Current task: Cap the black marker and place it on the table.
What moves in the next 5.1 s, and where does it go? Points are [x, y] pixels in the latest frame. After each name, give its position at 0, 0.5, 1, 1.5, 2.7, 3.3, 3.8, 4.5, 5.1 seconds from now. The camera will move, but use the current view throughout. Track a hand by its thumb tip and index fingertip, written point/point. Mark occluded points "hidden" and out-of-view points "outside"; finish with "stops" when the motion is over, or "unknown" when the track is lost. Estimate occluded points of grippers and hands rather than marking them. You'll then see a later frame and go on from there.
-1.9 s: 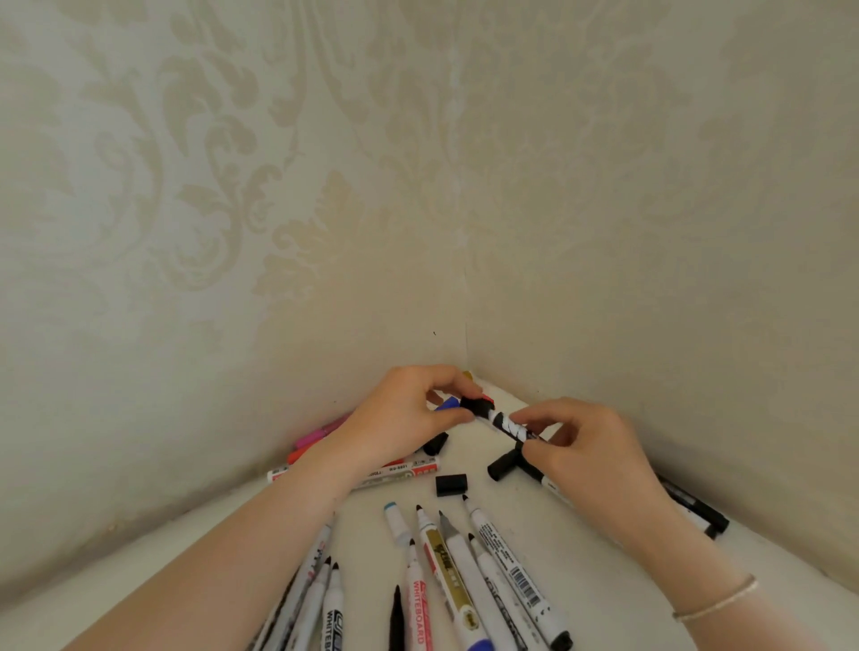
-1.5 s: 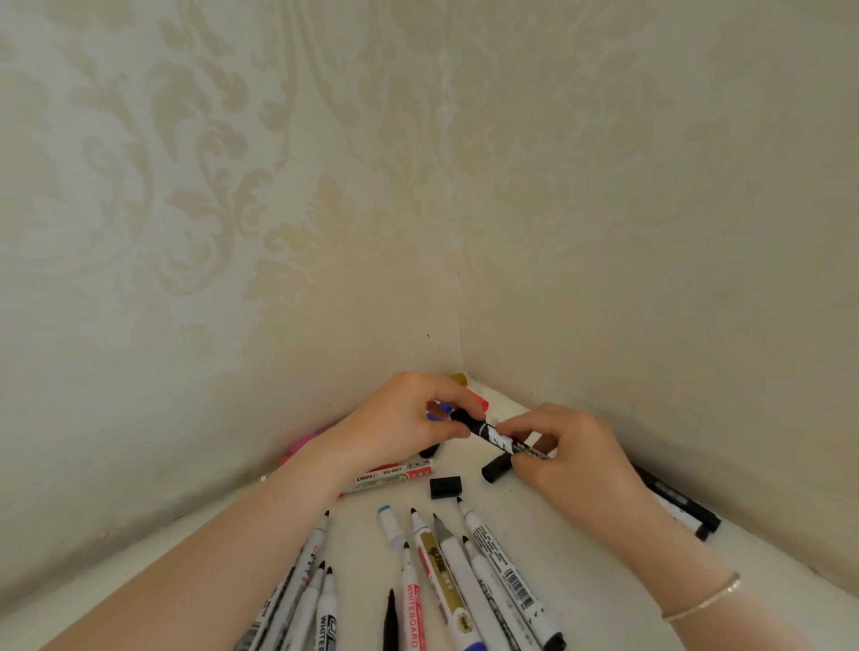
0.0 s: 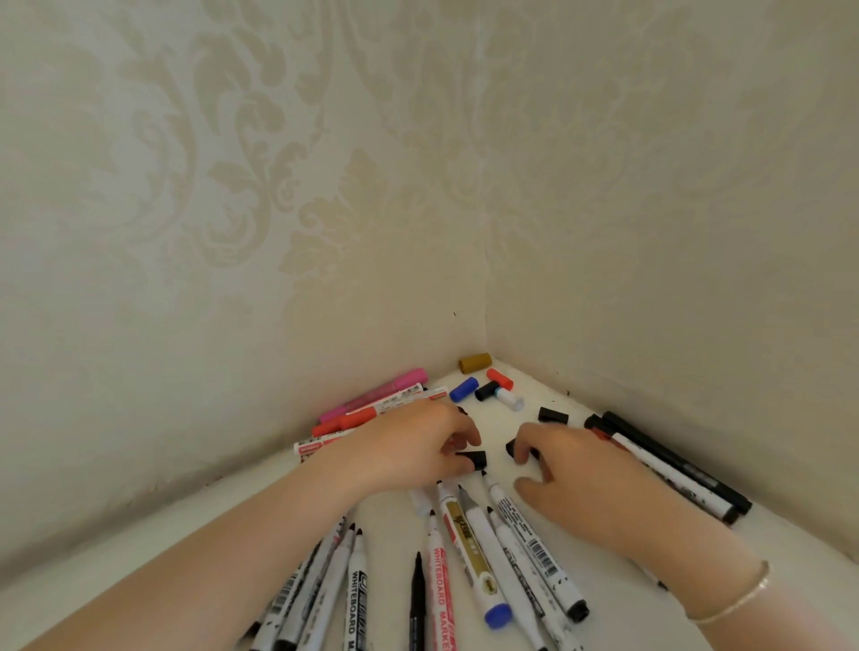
black-lettered whiteboard marker: [534, 546] [531, 425] [527, 433] [532, 421] hidden [586, 531] stops
black marker cap: [471, 460] [461, 386] [468, 402] [477, 377] hidden hidden [518, 474] stops
white marker with black label: [530, 580] [530, 580] [530, 580] [530, 580] [530, 580] [526, 452] [543, 428] [541, 424] [529, 420]
black marker cap: [454, 419] [454, 419] [454, 419] [454, 419] [454, 419] [454, 419] [460, 417] [471, 384] [461, 384]
left hand: [479, 456]/[484, 435] [471, 403]/[482, 376] [474, 417]/[502, 396] [490, 389]/[503, 375] [459, 432]/[468, 423] [437, 388]/[450, 373] [464, 420]/[474, 412] [476, 394]/[473, 378] [462, 391]/[487, 373]
right hand: [512, 469]/[508, 449] [510, 421]/[504, 397] [508, 438]/[486, 412] [503, 424]/[494, 400] [492, 516]/[512, 501] [526, 413]/[554, 408] [537, 391]/[545, 393] [518, 419]/[516, 386] [521, 428]/[497, 400]

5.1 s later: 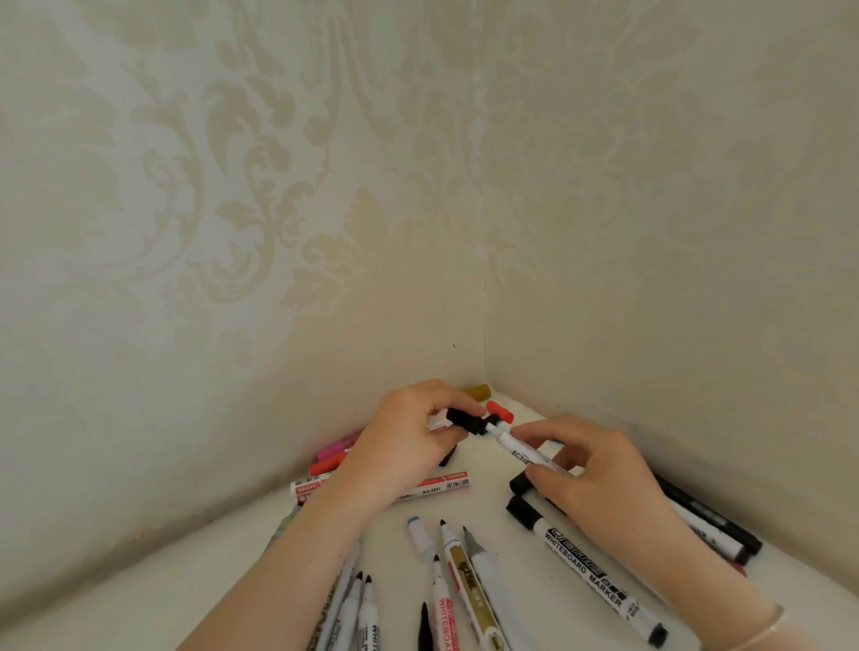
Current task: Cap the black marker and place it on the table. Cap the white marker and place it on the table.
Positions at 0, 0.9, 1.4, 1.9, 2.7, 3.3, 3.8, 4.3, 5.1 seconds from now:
white marker with black label: [537, 460] [536, 455] [544, 457] [552, 473] [581, 521] [602, 558] stops
black marker cap: [466, 421] [475, 405] [490, 416] [501, 432] [533, 493] stops
red-and-white marker: [282, 574] [282, 574] [282, 574] [282, 574] [282, 574] [282, 574] [282, 574] [261, 609] [265, 505]
red marker cap: [499, 411] [499, 411] [499, 411] [499, 411] [499, 411] [454, 419] [415, 426] [357, 459] [294, 452]
left hand: [465, 429]/[491, 410] [478, 399]/[478, 397] [501, 423]/[513, 415] [499, 421]/[492, 412] [417, 430]/[429, 426] [384, 431]/[393, 428] [293, 549]/[293, 533] [318, 510]/[293, 525] [318, 463]/[305, 469]
right hand: [528, 467]/[503, 439] [525, 464]/[501, 432] [517, 456]/[508, 436] [523, 457]/[524, 446] [548, 478]/[538, 482] [490, 398]/[492, 393] [418, 409]/[412, 398] [370, 436]/[371, 424] [329, 421]/[329, 410]

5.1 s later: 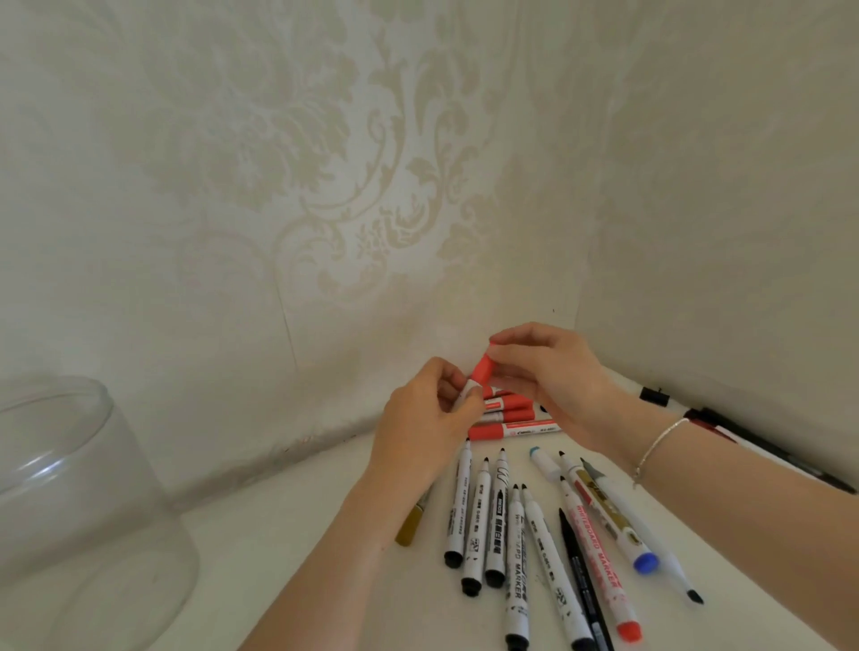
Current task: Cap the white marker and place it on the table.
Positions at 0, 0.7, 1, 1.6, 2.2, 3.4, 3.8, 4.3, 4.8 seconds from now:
red-and-white marker: [456, 409] [460, 411] [484, 355] [468, 379] stops
red marker cap: [483, 369] [486, 387] [530, 330] [513, 365] stops
gold-labelled marker with blue end: [607, 514] [607, 514] [607, 514] [607, 514] [607, 514] [623, 431] [649, 357] [630, 357] [622, 353]
blue marker cap: [559, 378] [559, 378] [559, 378] [559, 378] [559, 378] [570, 367] [564, 334] [558, 328] [556, 341]
left hand: [480, 386]/[471, 390] [492, 392]/[483, 394] [445, 383]/[440, 373] [460, 413]/[465, 386] [534, 437]/[543, 411] [571, 364]/[551, 362] [571, 346]/[564, 330] [559, 342]/[562, 320] [588, 338]/[582, 354]
right hand: [490, 353]/[489, 344] [485, 378]/[493, 361] [531, 324]/[528, 316] [517, 371]/[504, 361] [617, 373]/[590, 365] [597, 402]/[623, 422] [625, 356]/[617, 347] [611, 368]/[599, 353] [591, 366]/[585, 348]

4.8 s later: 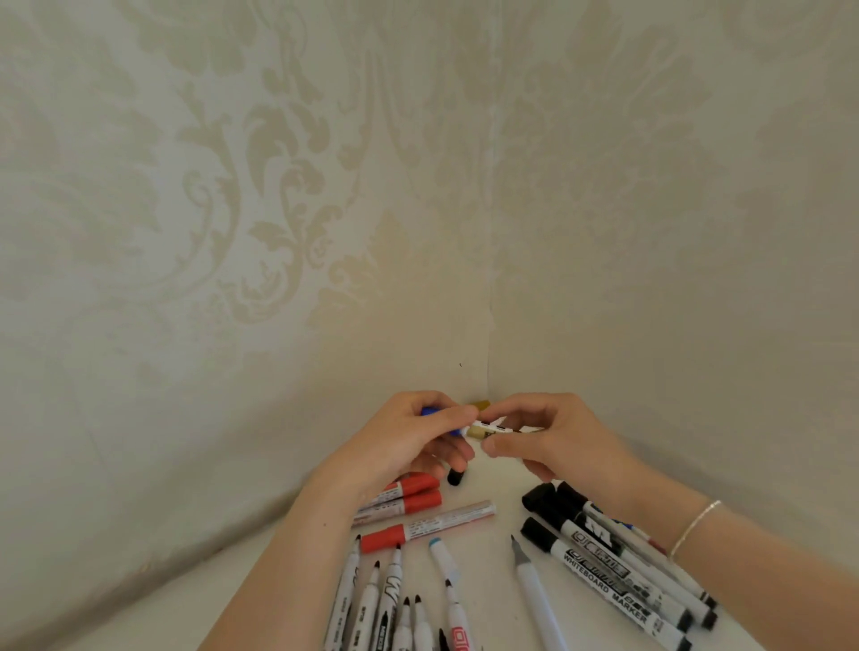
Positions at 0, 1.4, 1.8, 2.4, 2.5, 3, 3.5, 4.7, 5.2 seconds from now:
gold-labelled marker with blue end: [507, 432] [560, 495] [592, 590] [585, 592] stops
blue marker cap: [440, 419] [488, 451] [525, 531] stops
white double-ended marker: [540, 601] [540, 601] [540, 601] [543, 609] [537, 551] [526, 469] [522, 463] [473, 461] [507, 490]
white cap with light blue end: [443, 558] [443, 558] [443, 558] [443, 558] [451, 559] [440, 443] [437, 453] [430, 422] [488, 419]
left hand: [477, 411]/[473, 429] [446, 398]/[446, 407] [459, 534]/[461, 529] [433, 564]/[461, 535] [449, 564]/[460, 540] [442, 457]/[437, 440] [442, 470]/[442, 450] [462, 442]/[451, 445] [495, 445]/[504, 443]
right hand: [481, 444]/[475, 423] [508, 458]/[528, 469] [542, 538]/[554, 529] [504, 567]/[512, 540] [504, 518]/[523, 498] [506, 480]/[505, 458] [504, 472]/[494, 452] [439, 453]/[446, 433] [459, 391]/[490, 446]

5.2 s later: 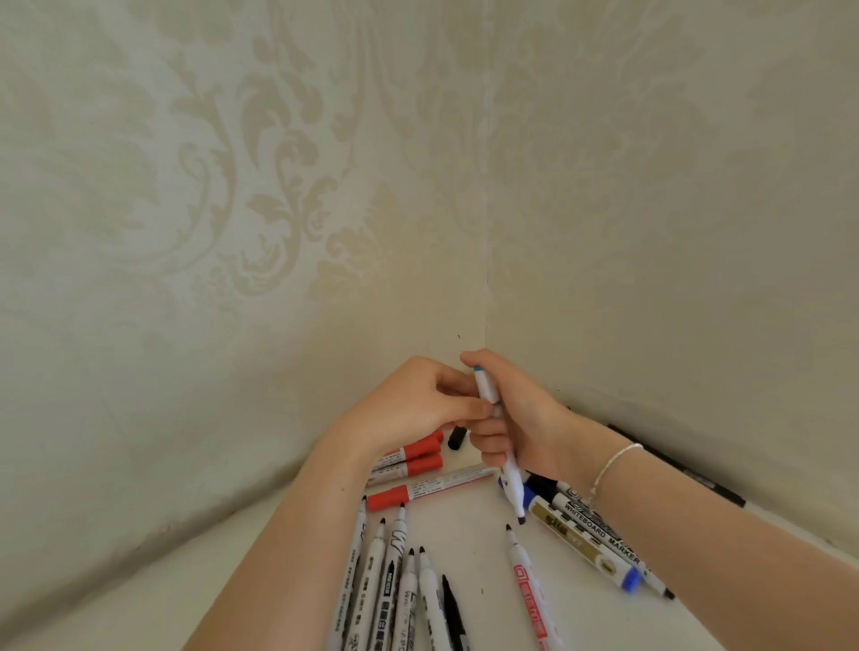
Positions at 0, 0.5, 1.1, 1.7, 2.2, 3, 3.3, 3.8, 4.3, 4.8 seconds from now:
white double-ended marker: [503, 450] [518, 411] [552, 373] [571, 337] [536, 352] [491, 380] [486, 396] [561, 529] [575, 539] [575, 539]
white cap with light blue end: [485, 383] [521, 350] [573, 319] [632, 316] [591, 323] [540, 373] [530, 387] [616, 583] [624, 581] [624, 581]
white cap with light blue end: hidden hidden [515, 412] [484, 389] [470, 385] [441, 385] [446, 405] [501, 467] [509, 482] [509, 482]
pink-lettered whiteboard marker: [532, 597] [532, 597] [532, 597] [532, 597] [532, 597] [532, 597] [532, 597] [532, 597] [532, 597] [541, 635]
left hand: [491, 407]/[500, 405] [470, 368]/[478, 378] [511, 413]/[521, 406] [501, 393]/[496, 381] [486, 391]/[481, 374] [466, 378]/[460, 386] [471, 405]/[463, 408] [514, 484]/[516, 452] [447, 471]/[456, 470] [427, 441]/[427, 441]
right hand: [457, 357]/[487, 408] [502, 330]/[487, 358] [561, 285]/[551, 334] [602, 298]/[586, 323] [556, 313]/[545, 337] [489, 374]/[491, 373] [486, 398]/[487, 395] [551, 530]/[528, 491] [551, 495]/[543, 483] [504, 575]/[508, 551]

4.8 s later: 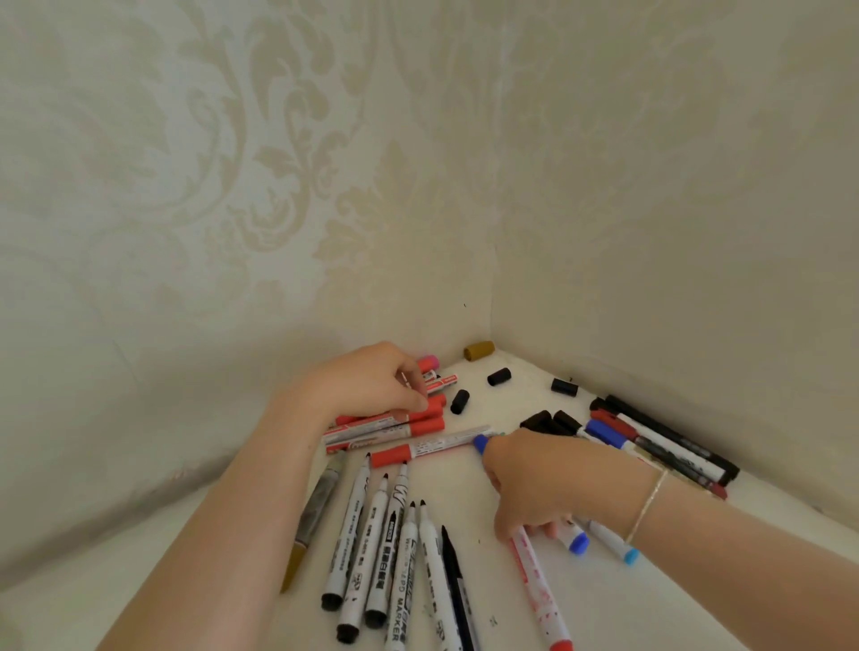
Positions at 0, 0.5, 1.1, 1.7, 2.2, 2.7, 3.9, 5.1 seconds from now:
pink-lettered whiteboard marker: [534, 577] [458, 389] [409, 366] [412, 360] [412, 359] [412, 357] [420, 339] [548, 519]
black marker cap: [459, 401] [464, 379] [470, 351] [454, 325] [454, 327] [468, 316] [439, 317] [501, 460]
left hand: [431, 402]/[430, 402] [466, 394]/[463, 397] [414, 362]/[410, 380] [427, 344]/[407, 376] [425, 347]/[411, 376] [421, 344]/[409, 378] [436, 318]/[443, 332] [478, 485]/[485, 463]
right hand: [501, 528]/[506, 506] [457, 345]/[486, 350] [472, 362]/[471, 353] [456, 330]/[439, 327] [456, 334]/[437, 330] [465, 310]/[456, 311] [439, 304]/[432, 306] [513, 380]/[493, 369]

